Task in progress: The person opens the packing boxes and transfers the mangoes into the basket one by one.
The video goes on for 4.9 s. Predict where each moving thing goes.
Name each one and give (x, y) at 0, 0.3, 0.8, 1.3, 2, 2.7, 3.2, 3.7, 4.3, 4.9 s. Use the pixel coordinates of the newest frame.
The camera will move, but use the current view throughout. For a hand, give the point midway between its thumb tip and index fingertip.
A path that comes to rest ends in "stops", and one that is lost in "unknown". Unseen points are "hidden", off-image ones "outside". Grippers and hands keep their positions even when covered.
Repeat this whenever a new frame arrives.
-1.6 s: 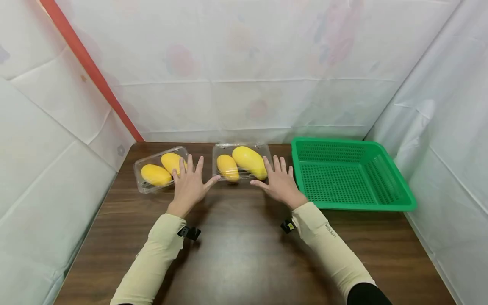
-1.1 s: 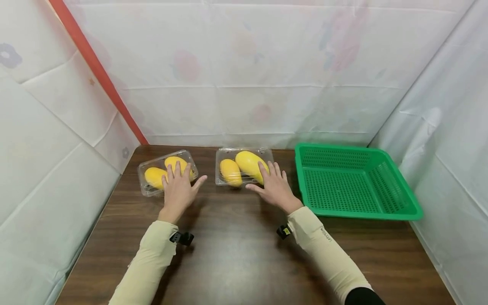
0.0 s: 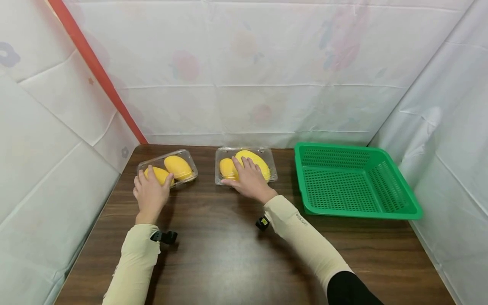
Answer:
left hand: (152, 169) (146, 172) (139, 173) (138, 174) (137, 175) (135, 175) (134, 177) (133, 178) (130, 178) (132, 174)
right hand: (220, 169) (209, 170) (199, 172) (189, 171) (176, 173) (174, 170) (178, 172) (177, 170) (175, 171) (177, 167)

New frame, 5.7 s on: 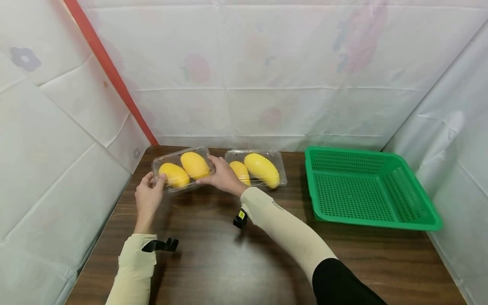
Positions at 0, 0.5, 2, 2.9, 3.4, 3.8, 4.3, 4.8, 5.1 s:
clear plastic clamshell box: (184, 169) (194, 171) (230, 188) (242, 215) (247, 225) (246, 222) stops
yellow mango: (195, 165) (205, 166) (241, 185) (254, 212) (258, 224) (259, 221) (258, 220) stops
left hand: (148, 173) (158, 174) (195, 189) (208, 214) (214, 224) (216, 220) (214, 219) (214, 223) (214, 225)
right hand: (194, 168) (205, 171) (246, 194) (258, 223) (262, 235) (263, 232) (263, 233) (264, 243) (265, 243)

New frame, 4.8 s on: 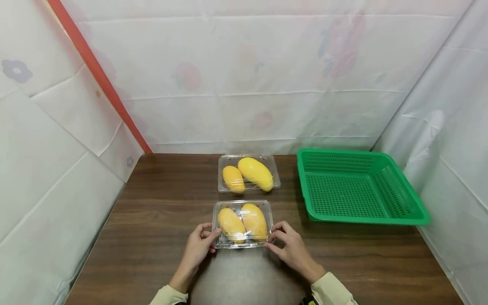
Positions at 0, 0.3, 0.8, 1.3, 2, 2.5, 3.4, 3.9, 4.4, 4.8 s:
left hand: (211, 228) (210, 230) (209, 232) (210, 237) (228, 247) (243, 247) (256, 244) stops

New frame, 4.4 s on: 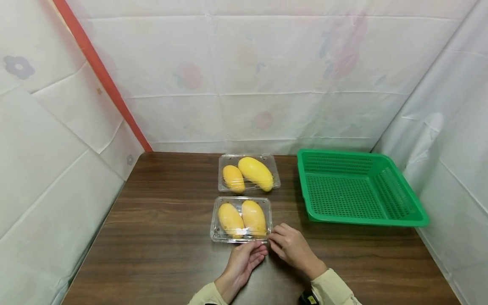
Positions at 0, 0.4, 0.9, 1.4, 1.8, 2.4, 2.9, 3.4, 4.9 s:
left hand: (256, 244) (257, 244) (256, 244) (247, 241) (233, 239) (225, 238) (226, 238) (225, 239) (231, 245)
right hand: (262, 241) (263, 240) (263, 231) (264, 233) (264, 234) (265, 235) (266, 234) (259, 236) (238, 242)

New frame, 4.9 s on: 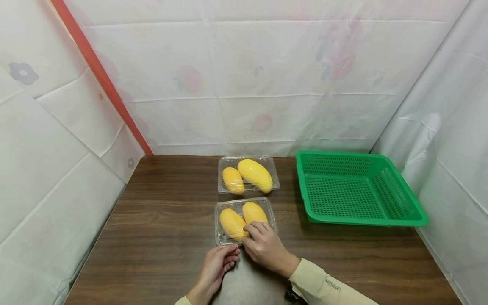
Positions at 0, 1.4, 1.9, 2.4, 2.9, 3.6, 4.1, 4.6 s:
left hand: (231, 247) (232, 250) (215, 241) (216, 232) (215, 235) (213, 238) (212, 236) (212, 232)
right hand: (238, 243) (239, 211) (239, 212) (239, 207) (244, 187) (248, 179) (251, 185) (252, 189)

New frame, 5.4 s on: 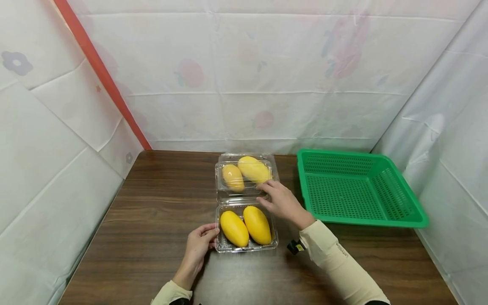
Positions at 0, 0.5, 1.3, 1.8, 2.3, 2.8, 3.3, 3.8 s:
yellow mango: (257, 225) (257, 225) (256, 225) (255, 225) (254, 225) (253, 223) (253, 221) (256, 215)
right hand: (250, 195) (246, 206) (243, 221) (241, 224) (241, 224) (240, 222) (241, 219) (244, 213)

